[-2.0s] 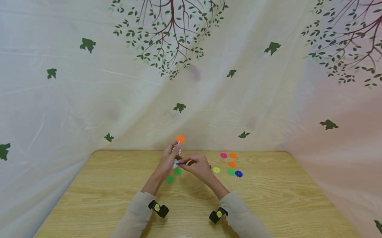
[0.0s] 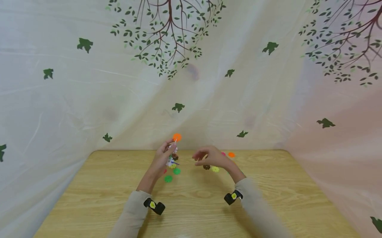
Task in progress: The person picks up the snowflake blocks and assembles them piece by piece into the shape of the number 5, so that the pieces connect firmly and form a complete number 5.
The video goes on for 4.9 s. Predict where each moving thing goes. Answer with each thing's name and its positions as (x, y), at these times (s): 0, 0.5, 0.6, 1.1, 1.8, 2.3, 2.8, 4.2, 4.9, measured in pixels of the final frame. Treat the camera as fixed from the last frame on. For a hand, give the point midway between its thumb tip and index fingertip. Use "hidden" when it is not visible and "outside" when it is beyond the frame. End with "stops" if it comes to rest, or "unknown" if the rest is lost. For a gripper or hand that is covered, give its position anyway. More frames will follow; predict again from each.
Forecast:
blue snowflake block: (238, 173) (238, 173) (238, 173) (238, 173) (237, 173) (226, 167) (200, 158) (182, 162) (184, 159)
right hand: (195, 161) (222, 168) (227, 169) (236, 172) (237, 172) (225, 166) (200, 157) (183, 161) (184, 158)

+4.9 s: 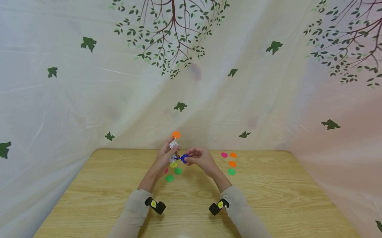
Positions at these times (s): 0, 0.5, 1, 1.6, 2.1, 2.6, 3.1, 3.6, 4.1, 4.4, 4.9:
chain of orange, white and green snowflake blocks: (174, 145) (175, 145) (176, 143) (178, 143) (177, 141) (178, 138) (181, 139) (184, 142) (185, 142) stops
left hand: (177, 141) (179, 144) (180, 145) (184, 147) (185, 148) (181, 144) (182, 145) (183, 148) stops
right hand: (185, 157) (188, 155) (189, 154) (189, 154) (189, 153) (188, 152) (189, 153) (200, 152) (219, 162) (228, 168) (232, 171)

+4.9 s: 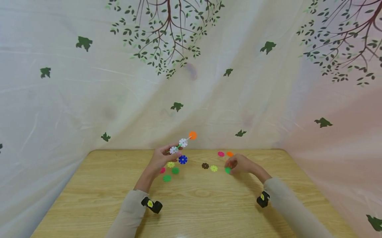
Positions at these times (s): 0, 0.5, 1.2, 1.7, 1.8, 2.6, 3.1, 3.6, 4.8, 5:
chain of orange, white and green snowflake blocks: (183, 143) (183, 142) (181, 140) (176, 137) (175, 136) (175, 136) (173, 141) (168, 144) stops
blue snowflake block: (183, 159) (184, 159) (184, 156) (181, 152) (182, 152) (183, 150) (185, 153) (181, 155) stops
green snowflake block: (228, 171) (228, 170) (209, 160) (191, 153) (190, 152) (189, 151) (190, 152) (185, 155) stops
left hand: (181, 149) (181, 149) (180, 146) (177, 144) (176, 144) (177, 144) (182, 150) (181, 154) stops
right hand: (228, 170) (228, 170) (209, 159) (193, 152) (191, 152) (190, 151) (192, 152) (188, 154) stops

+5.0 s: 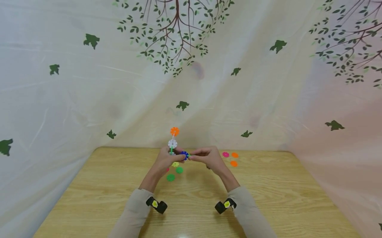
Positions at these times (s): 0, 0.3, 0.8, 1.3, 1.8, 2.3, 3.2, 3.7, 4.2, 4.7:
chain of orange, white and green snowflake blocks: (173, 143) (173, 144) (171, 141) (173, 142) (173, 141) (171, 141) (183, 133) (183, 132) (185, 133) (189, 135)
left hand: (186, 155) (186, 155) (184, 153) (186, 154) (185, 155) (183, 153) (185, 145) (184, 145) (183, 146) (185, 149)
right hand: (191, 156) (191, 156) (191, 155) (191, 155) (191, 156) (189, 156) (188, 157) (187, 157) (190, 157) (207, 156)

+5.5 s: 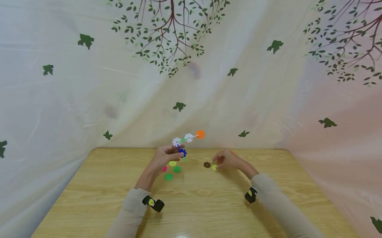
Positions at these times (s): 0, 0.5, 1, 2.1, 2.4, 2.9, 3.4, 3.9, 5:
chain of orange, white and green snowflake blocks: (189, 138) (188, 136) (186, 134) (180, 133) stops
blue snowflake block: (180, 147) (179, 146) (178, 145) (173, 144) stops
blue snowflake block: (183, 153) (183, 152) (181, 150) (178, 149) stops
yellow snowflake block: (215, 167) (215, 168) (213, 166) (188, 160) (187, 160) stops
right hand: (215, 165) (216, 167) (213, 165) (189, 159) (188, 159) (187, 157) stops

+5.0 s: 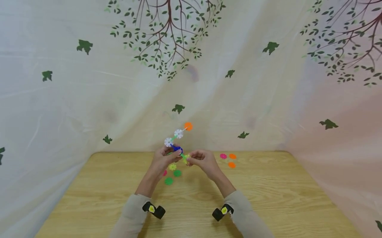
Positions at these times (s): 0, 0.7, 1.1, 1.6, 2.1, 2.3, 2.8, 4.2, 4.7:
chain of orange, white and green snowflake blocks: (178, 134) (186, 131) (185, 132) (186, 133) (187, 133) (187, 133) (188, 133) stops
blue snowflake block: (173, 146) (177, 140) stops
brown snowflake block: (207, 168) (207, 168) (207, 168) (207, 168) (206, 168) (207, 168) (203, 167) (190, 154) (190, 155)
right hand: (187, 159) (187, 157) (190, 159) (204, 161) (207, 167) (207, 168) (204, 166) (191, 154) (191, 154)

